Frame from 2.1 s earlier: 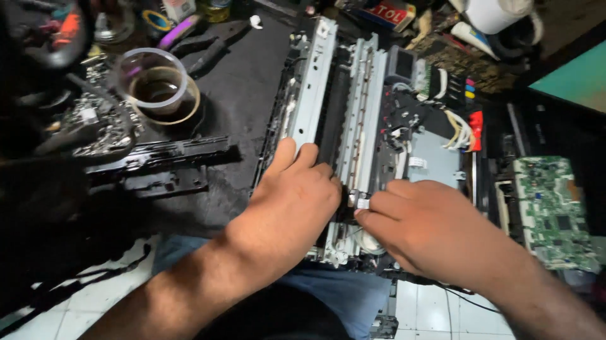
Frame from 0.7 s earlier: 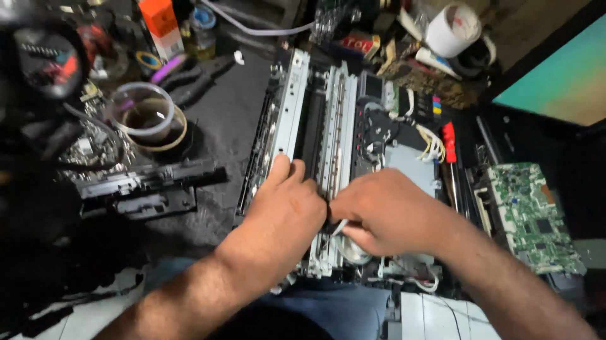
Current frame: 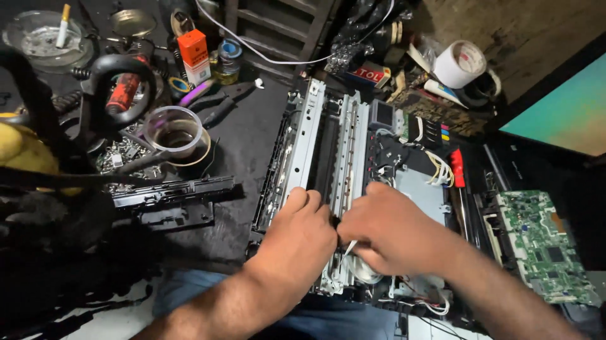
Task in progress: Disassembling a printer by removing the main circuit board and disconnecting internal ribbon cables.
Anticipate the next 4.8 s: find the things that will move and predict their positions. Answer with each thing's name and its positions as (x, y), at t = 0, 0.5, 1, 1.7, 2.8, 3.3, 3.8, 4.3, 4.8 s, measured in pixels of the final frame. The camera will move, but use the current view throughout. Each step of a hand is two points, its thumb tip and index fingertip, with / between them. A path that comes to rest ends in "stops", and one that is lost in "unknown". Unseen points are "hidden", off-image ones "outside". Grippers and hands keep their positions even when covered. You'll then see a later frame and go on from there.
metal tweezers: (352, 246) (351, 248) (351, 251) (350, 259) (349, 250) stops
left hand: (320, 238)/(316, 242) (318, 237)/(310, 249) (307, 227)/(302, 229) (319, 259)/(310, 235) (307, 237)/(311, 248) (310, 240)/(312, 240) (309, 239)/(313, 237) (304, 229)/(308, 250) (305, 238)/(307, 250)
right hand: (361, 247)/(364, 251) (345, 238)/(362, 262) (347, 251)/(357, 254) (361, 249)/(367, 253) (369, 248)/(368, 251) (354, 243)/(353, 249) (355, 247)/(356, 247) (358, 236)/(362, 253) (373, 247)/(373, 249)

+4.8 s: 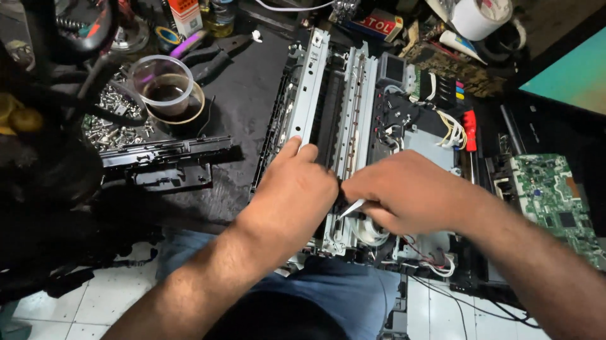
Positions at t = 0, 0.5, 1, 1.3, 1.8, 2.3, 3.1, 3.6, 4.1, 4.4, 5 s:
metal tweezers: (354, 206) (355, 206) (428, 223) (410, 217) (403, 198) (392, 188) (391, 187) (387, 188) (401, 210) hidden hidden
left hand: (306, 199)/(309, 211) (314, 190)/(311, 210) (309, 203)/(328, 186) (316, 204)/(332, 185) (308, 209)/(329, 192) (309, 206)/(331, 191) (314, 202)/(335, 187) (310, 200)/(334, 188) (320, 199)/(337, 187) (321, 197)/(335, 189) (317, 205)/(331, 202)
right hand: (378, 207)/(379, 208) (384, 191)/(372, 199) (431, 222)/(415, 212) (422, 213)/(412, 215) (409, 200)/(403, 197) (405, 191)/(397, 189) (405, 184)/(399, 193) (408, 189)/(410, 192) (408, 212)/(397, 206) (400, 206)/(397, 220) (372, 200)/(370, 213)

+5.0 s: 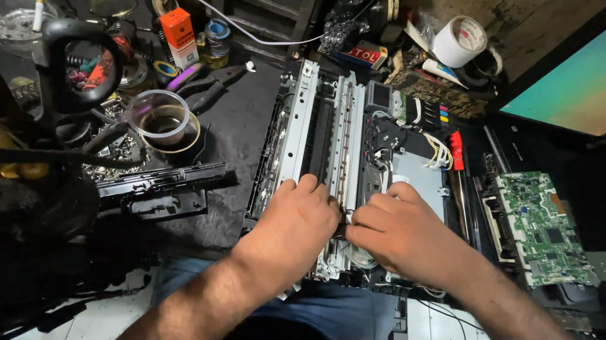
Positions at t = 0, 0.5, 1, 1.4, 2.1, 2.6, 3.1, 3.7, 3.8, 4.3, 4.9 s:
metal tweezers: hidden hidden hidden (348, 234) (344, 232) (344, 231) (345, 228) (349, 226) (362, 214) (378, 241) (384, 234)
left hand: (308, 229)/(322, 226) (305, 222)/(318, 228) (305, 223)/(309, 224) (300, 219)/(303, 221) (297, 220)/(300, 224) (298, 226)/(299, 229) (303, 230)/(301, 230) (303, 239)/(299, 234) (302, 238)/(299, 232) (303, 244)/(301, 236) (300, 238)/(303, 233)
right hand: (359, 225)/(358, 238) (348, 226)/(357, 243) (336, 244)/(350, 243) (345, 232)/(348, 234) (343, 233)/(348, 238) (346, 233)/(344, 239) (344, 233)/(344, 240) (352, 223)/(352, 231) (359, 219)/(360, 226) (386, 234)/(362, 240) (375, 231)/(365, 242)

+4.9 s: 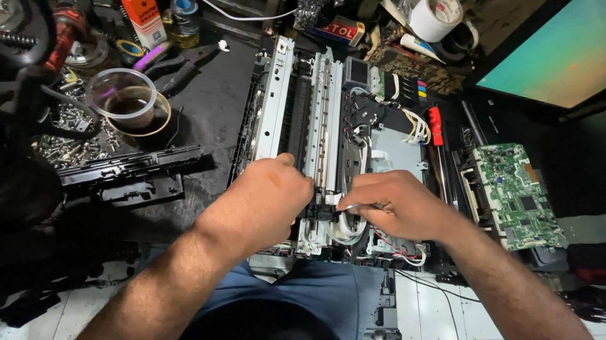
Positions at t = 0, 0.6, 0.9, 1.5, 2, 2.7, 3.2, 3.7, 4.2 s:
metal tweezers: (363, 206) (357, 207) (333, 206) (318, 197) (303, 190) (299, 185) (298, 197) (297, 205) (295, 214)
black plastic carriage cover: (317, 211) (312, 207) (313, 208) (286, 204) (289, 202) (289, 203) (285, 200) (281, 210) (285, 220)
left hand: (281, 216)/(283, 210) (291, 224)/(291, 201) (294, 225)/(293, 196) (257, 216)/(258, 184) (262, 215)/(260, 190) (257, 209)/(270, 179) (260, 209)/(262, 183) (240, 207)/(245, 198) (243, 216)/(252, 208)
right hand: (354, 204)/(344, 215) (345, 213)/(334, 203) (317, 228)/(315, 189) (305, 230)/(303, 187) (298, 217)/(293, 190) (297, 213)/(292, 187) (286, 226)/(298, 190) (281, 237)/(304, 202) (281, 242)/(303, 205)

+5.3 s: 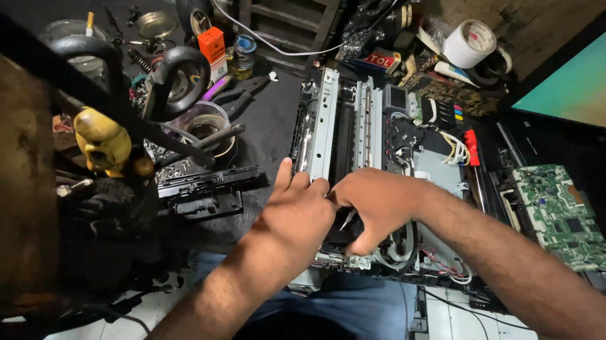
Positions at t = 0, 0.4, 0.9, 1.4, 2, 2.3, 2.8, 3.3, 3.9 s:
metal tweezers: (349, 218) (365, 223) (419, 229) (406, 218) (401, 218) (401, 220) (404, 220) (397, 219) (390, 223)
black plastic carriage cover: (342, 229) (339, 231) (372, 237) stops
left hand: (308, 230)/(328, 200) (314, 248)/(315, 214) (352, 260)/(355, 225) (354, 256)/(353, 222) (354, 255)/(350, 225) (356, 255)/(350, 225) (354, 253)/(351, 228) (353, 252)/(351, 227) (359, 256)/(353, 226)
right hand: (345, 250)/(352, 218) (356, 256)/(348, 211) (405, 227)/(402, 224) (402, 224)/(398, 223) (402, 223)/(398, 227) (403, 225)/(398, 228) (403, 225)/(398, 227) (398, 222)/(397, 227) (405, 230)/(398, 231)

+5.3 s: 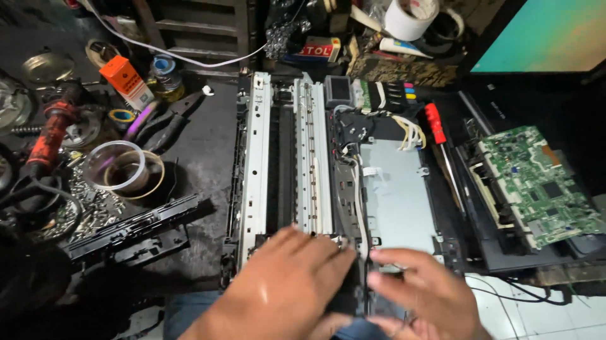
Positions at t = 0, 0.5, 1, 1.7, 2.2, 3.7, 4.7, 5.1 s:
metal tweezers: hidden (499, 204) (457, 212) (391, 225) hidden (421, 215) (402, 222) (405, 218)
black plastic carriage cover: (347, 288) (444, 223) (390, 184) stops
left hand: (361, 321)/(352, 248) outside (232, 330)/(228, 331) (285, 277)/(282, 246) (291, 271)/(288, 240) (286, 254)/(315, 231) (291, 282)/(319, 233) (293, 283)/(319, 233)
right hand: (373, 327)/(369, 281) (476, 212)/(468, 202) (420, 183)/(414, 165) (391, 272)/(397, 239) (355, 266)/(357, 242) (428, 225)/(432, 206) (427, 234)/(407, 218) (410, 225)/(407, 219)

